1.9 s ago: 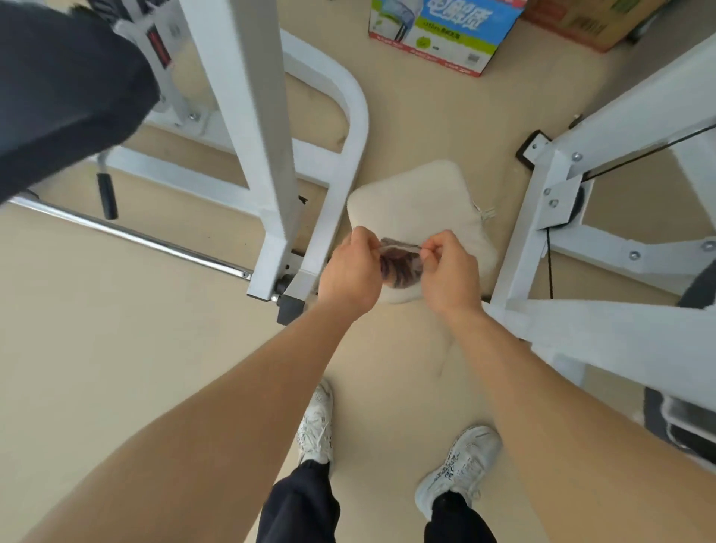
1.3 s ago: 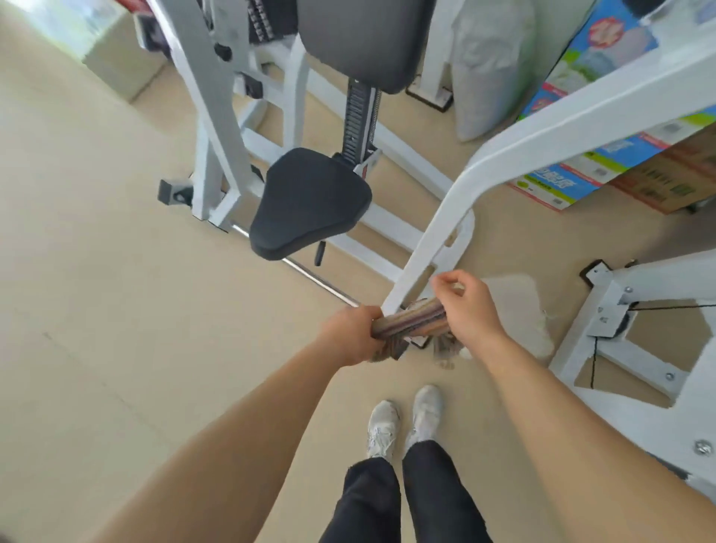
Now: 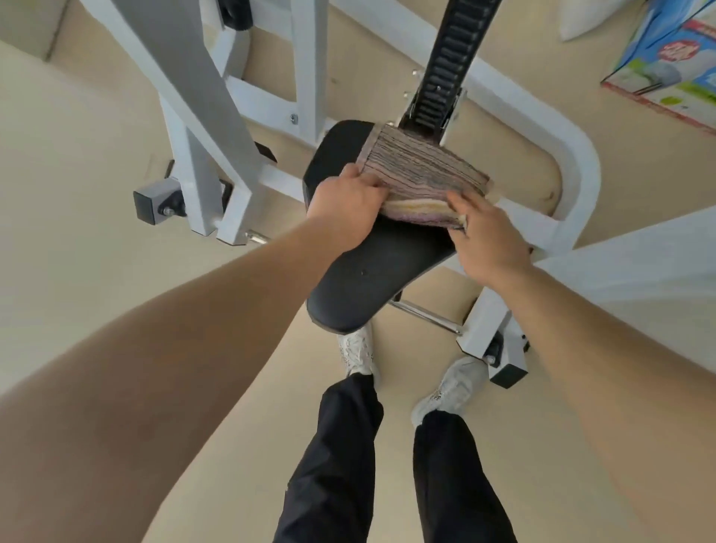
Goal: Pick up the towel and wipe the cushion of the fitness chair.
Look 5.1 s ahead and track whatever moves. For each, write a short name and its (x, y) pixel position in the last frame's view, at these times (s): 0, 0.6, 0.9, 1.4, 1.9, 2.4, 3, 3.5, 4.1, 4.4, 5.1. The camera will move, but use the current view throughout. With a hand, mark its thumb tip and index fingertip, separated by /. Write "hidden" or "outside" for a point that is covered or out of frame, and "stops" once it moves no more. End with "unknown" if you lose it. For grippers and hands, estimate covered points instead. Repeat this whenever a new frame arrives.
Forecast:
striped towel: (421, 179) (421, 165) (408, 196) (345, 199) (372, 215) (401, 173) (400, 192) (349, 151) (342, 141) (319, 177) (332, 207)
left hand: (366, 206)/(380, 192) (421, 153)/(411, 120) (395, 207)/(388, 169) (331, 211)/(318, 172) (359, 233)/(350, 195) (390, 174)/(379, 140) (385, 206)/(384, 168) (333, 133)/(338, 134) (341, 129)/(351, 137) (306, 181)/(317, 172) (311, 227)/(308, 212)
right hand: (450, 228)/(448, 193) (427, 166)/(447, 137) (401, 220)/(418, 188) (334, 227)/(338, 191) (366, 244)/(378, 207) (403, 183)/(420, 150) (390, 213)/(416, 182) (340, 141)/(353, 115) (358, 108)/(369, 125) (310, 168)/(312, 150) (313, 222)/(318, 185)

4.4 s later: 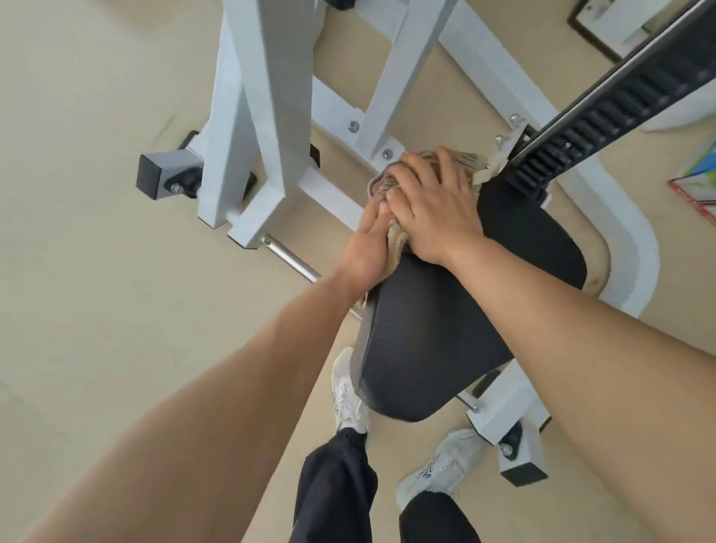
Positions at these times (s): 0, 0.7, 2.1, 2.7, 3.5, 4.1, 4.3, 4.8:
striped towel: (401, 207) (416, 251) (522, 232) (470, 206) (552, 276) (518, 325) (534, 298) (455, 357)
left hand: (389, 209)/(399, 200) (382, 269)/(374, 245) (537, 233)/(541, 203) (478, 174)/(465, 158) (573, 281)/(593, 254) (495, 343)/(523, 310) (522, 312)/(550, 285) (429, 387)/(464, 349)
right hand: (395, 193)/(396, 172) (392, 265)/(404, 219) (551, 237)/(564, 226) (485, 198)/(504, 171) (583, 277)/(564, 263) (514, 344)/(555, 336) (558, 319)/(561, 301) (446, 381)/(479, 364)

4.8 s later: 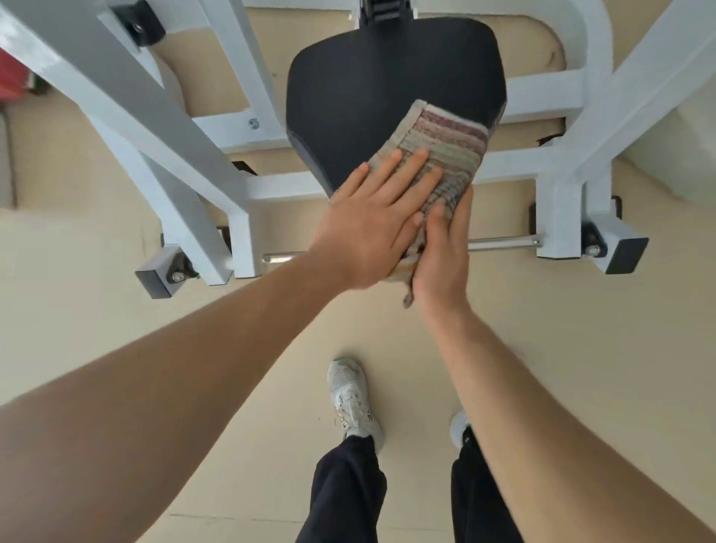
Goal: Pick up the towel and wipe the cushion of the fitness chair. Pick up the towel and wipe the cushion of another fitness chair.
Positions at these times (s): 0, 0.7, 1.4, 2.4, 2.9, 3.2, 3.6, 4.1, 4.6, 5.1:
striped towel: (425, 179) (412, 197) (414, 207) (406, 133) (407, 176) (419, 264) outside hidden hidden hidden
left hand: (418, 213)/(428, 168) (400, 225)/(394, 195) (431, 258)/(400, 212) (392, 135)/(375, 93) (399, 194)/(392, 147) (383, 272)/(400, 259) outside unknown
right hand: (433, 201)/(458, 174) (438, 212)/(458, 173) (444, 232)/(439, 167) (412, 111)/(423, 68) (410, 175)/(407, 136) (435, 259)/(416, 269) unknown

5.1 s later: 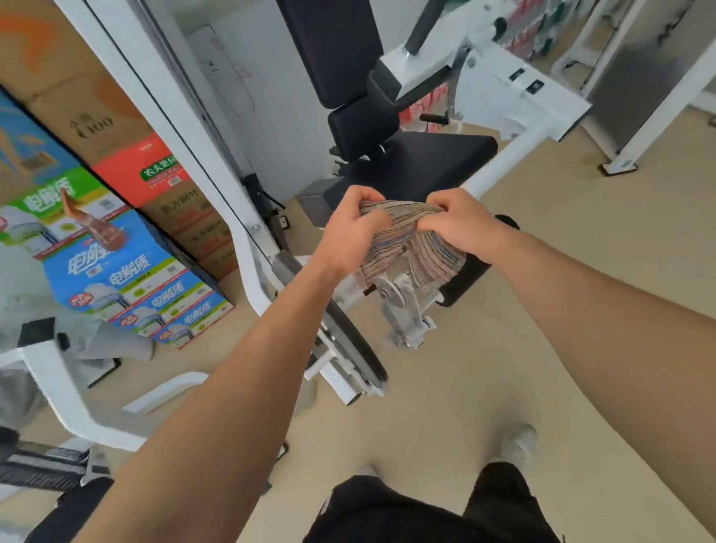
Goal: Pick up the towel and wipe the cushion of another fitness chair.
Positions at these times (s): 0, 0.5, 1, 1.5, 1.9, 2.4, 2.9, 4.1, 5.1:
striped towel: (408, 241) (606, 123) (638, 46) (603, 50) (570, 47) (489, 39) (432, 76) (407, 156) (398, 153)
left hand: (389, 218)/(385, 206) (576, 81)/(577, 70) (621, 15)/outside (585, 50)/(583, 51) (556, 52)/(557, 52) (482, 48)/(482, 47) (435, 87)/(434, 87) (416, 152)/(411, 160) (397, 146)/(386, 156)
right hand: (412, 220)/(424, 228) (606, 108)/(601, 104) (636, 45)/(633, 35) (604, 43)/(613, 39) (565, 38)/(574, 29) (481, 35)/(486, 26) (425, 68)/(427, 68) (412, 152)/(397, 158) (410, 149)/(393, 151)

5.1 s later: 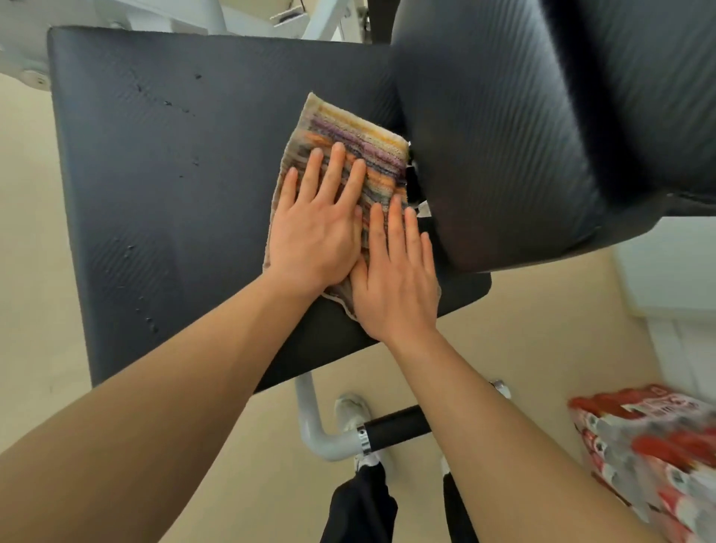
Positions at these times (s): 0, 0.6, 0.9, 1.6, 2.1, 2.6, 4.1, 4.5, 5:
striped towel: (345, 202) (291, 143) (275, 206) (161, 188) (178, 325) (211, 315) (451, 272) (460, 288) (452, 277)
left hand: (361, 205)/(353, 160) (286, 147)/(260, 105) (270, 209)/(242, 168) (147, 195)/(99, 162) (174, 356)/(126, 323) (207, 340)/(177, 293) (455, 318)/(470, 274) (475, 296)/(470, 254) (448, 302)/(444, 251)
right hand: (357, 256)/(383, 210) (309, 165)/(324, 119) (287, 213)/(295, 162) (168, 186)/(137, 150) (200, 347)/(167, 301) (238, 346)/(237, 285) (471, 289)/(476, 250) (481, 255)/(455, 255) (489, 256)/(470, 254)

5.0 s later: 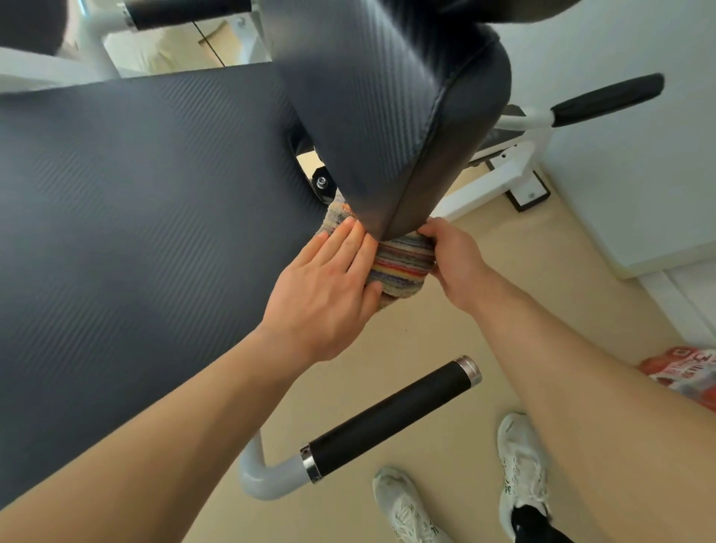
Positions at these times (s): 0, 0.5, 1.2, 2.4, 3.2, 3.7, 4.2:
striped towel: (386, 257) (362, 258) (377, 262) (391, 258) (385, 277) (355, 293) (235, 363)
left hand: (381, 280)/(369, 231) (339, 217)/(333, 200) (356, 216)/(335, 213) (386, 289)/(372, 232) (352, 333)/(372, 269) (312, 352)/(327, 282) (132, 441)/(170, 380)
right hand: (422, 228)/(400, 230) (410, 219)/(390, 220) (424, 219)/(400, 237) (429, 263)/(411, 241) (409, 265)/(381, 266) (371, 271)/(367, 281) (223, 364)/(219, 366)

